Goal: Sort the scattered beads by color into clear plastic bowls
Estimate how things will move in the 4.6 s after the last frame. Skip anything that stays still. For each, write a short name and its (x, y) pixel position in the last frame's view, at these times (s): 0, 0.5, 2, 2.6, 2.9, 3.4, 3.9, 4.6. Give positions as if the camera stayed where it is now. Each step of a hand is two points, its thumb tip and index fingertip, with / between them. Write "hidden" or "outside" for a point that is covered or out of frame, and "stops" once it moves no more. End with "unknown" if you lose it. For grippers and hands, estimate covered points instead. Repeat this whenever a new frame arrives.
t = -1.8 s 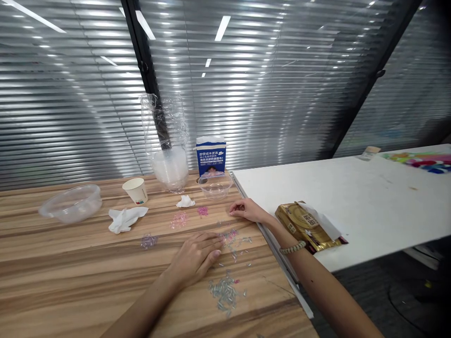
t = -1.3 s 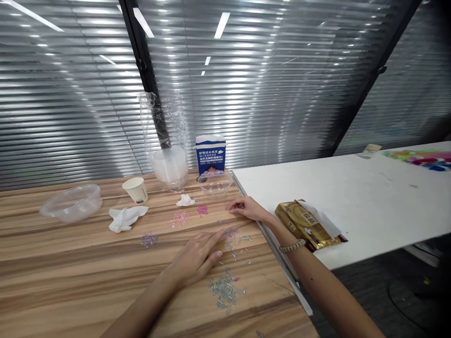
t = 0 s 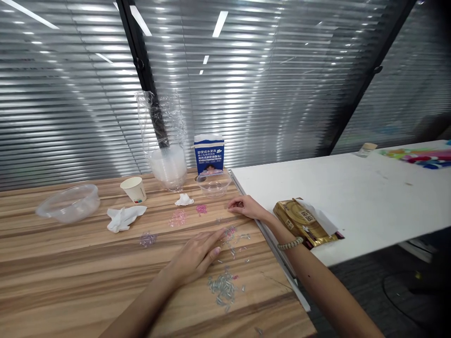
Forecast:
light pink bead: hidden hidden hidden (213, 226) (205, 222) (214, 224) (198, 216) hidden
left hand: (219, 250)/(227, 230) (219, 248)/(227, 232) (218, 253)/(220, 227) (215, 239)/(216, 227) (207, 226)/(209, 223) (213, 243)/(217, 223) (197, 230)/(201, 218) (189, 219)/(186, 207)
right hand: (228, 210)/(227, 209) (228, 210)/(226, 210) (227, 211)/(225, 211) (223, 218)/(222, 219) (216, 233)/(214, 235) (220, 215)/(217, 214) (222, 211)/(220, 211) (223, 208)/(220, 210)

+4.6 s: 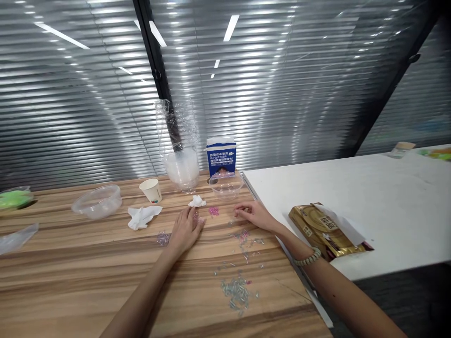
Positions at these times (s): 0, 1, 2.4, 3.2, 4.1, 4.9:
dark pink bead: hidden hidden hidden (243, 233) (248, 238) (240, 222)
left hand: (201, 219)/(198, 208) (202, 214)/(203, 210) (200, 215)/(200, 208) (229, 238)/(235, 232) (235, 249)/(245, 239) (235, 247)/(244, 242)
right hand: (235, 210)/(232, 212) (235, 211)/(232, 212) (238, 212)/(235, 212) (246, 235)/(242, 231) (251, 243)/(248, 241) (240, 223)/(239, 222)

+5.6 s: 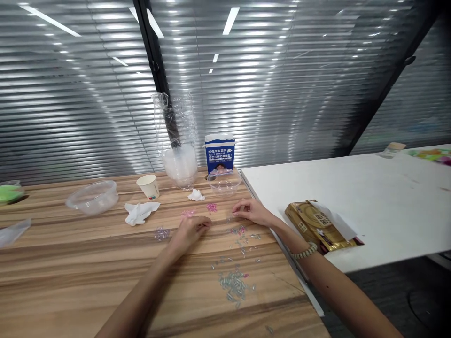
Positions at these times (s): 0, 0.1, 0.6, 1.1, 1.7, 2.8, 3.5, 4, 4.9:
dark pink bead: (233, 215) (231, 216) (199, 214) hidden hidden hidden hidden hidden hidden
light pink bead: (210, 223) (204, 221) (194, 213) hidden hidden hidden hidden hidden hidden
light pink bead: hidden hidden hidden hidden (244, 252) (245, 259) (228, 234) (187, 210) (185, 207)
left hand: (207, 226)/(212, 226) (201, 223)/(206, 224) (191, 216)/(197, 218) (202, 220)/(207, 220) (243, 253)/(246, 255) (244, 264)/(247, 260) (226, 235)/(226, 238) (185, 213)/(188, 214) (186, 207)/(189, 206)
right hand: (233, 214)/(232, 214) (231, 214)/(230, 215) (199, 217)/(194, 220) (245, 222)/(241, 222) (260, 258)/(261, 258) (255, 252)/(250, 251) (257, 251)/(256, 254) (245, 234)/(245, 236) (206, 199)/(202, 198)

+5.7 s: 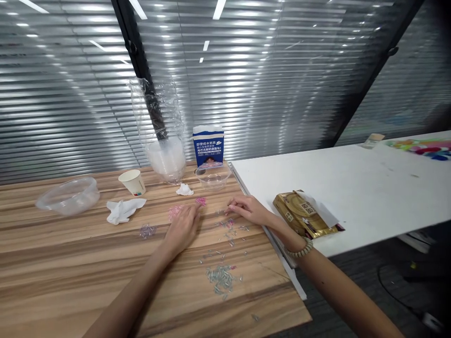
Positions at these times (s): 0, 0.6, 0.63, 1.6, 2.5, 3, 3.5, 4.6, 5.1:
left hand: (199, 216)/(204, 207) (214, 224)/(209, 207) (213, 223)/(208, 207) (203, 218)/(209, 217) (215, 224)/(218, 209) (211, 221)/(215, 210) (214, 222)/(218, 213) (155, 269)/(163, 246) (133, 268)/(134, 240)
right hand: (230, 207)/(228, 211) (220, 220)/(211, 214) (220, 221)/(211, 214) (230, 201)/(226, 201) (232, 214)/(222, 210) (234, 210)/(225, 209) (237, 208)/(227, 207) stops

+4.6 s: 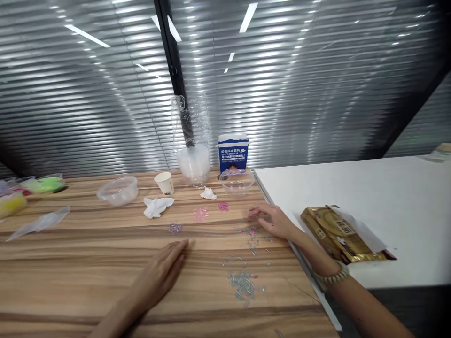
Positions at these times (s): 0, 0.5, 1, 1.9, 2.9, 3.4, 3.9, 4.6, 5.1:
left hand: (182, 261)/(190, 241) (165, 257)/(166, 231) (192, 252)/(194, 225) (243, 247)/(246, 226) (232, 243)/(239, 232) (240, 255)/(250, 244) (227, 228)/(231, 212) (249, 246)/(252, 224) (250, 248)/(256, 230)
right hand: (261, 219)/(250, 217) (263, 219)/(251, 216) (261, 222)/(250, 222) (258, 212)/(245, 210) (245, 216)/(235, 212) (243, 220)/(233, 218) (244, 217)/(233, 213) (261, 217)/(257, 223) (262, 217)/(258, 224)

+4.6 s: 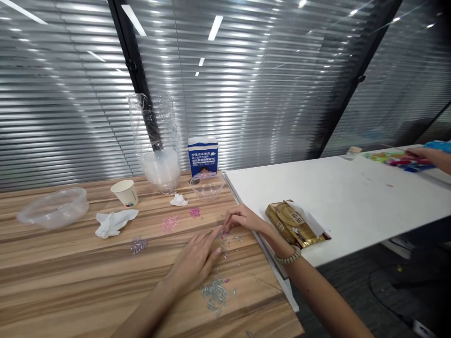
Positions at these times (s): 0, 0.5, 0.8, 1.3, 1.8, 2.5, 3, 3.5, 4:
dark pink bead: hidden hidden hidden (224, 236) (230, 236) (229, 237) (228, 238) (223, 236) (211, 231)
left hand: (220, 252)/(223, 229) (222, 254)/(227, 234) (216, 253)/(222, 235) (208, 248)/(212, 231) (224, 258)/(230, 236) (221, 255)/(225, 238) (219, 259)/(225, 246) (202, 250)/(208, 236) (197, 242)/(199, 220)
right hand: (231, 220)/(227, 227) (231, 220)/(228, 228) (232, 223)/(229, 229) (231, 223)/(230, 229) (232, 223)/(232, 230) (233, 239)/(231, 237) (230, 239)/(228, 240) (224, 238)/(224, 239) (212, 233)/(212, 234)

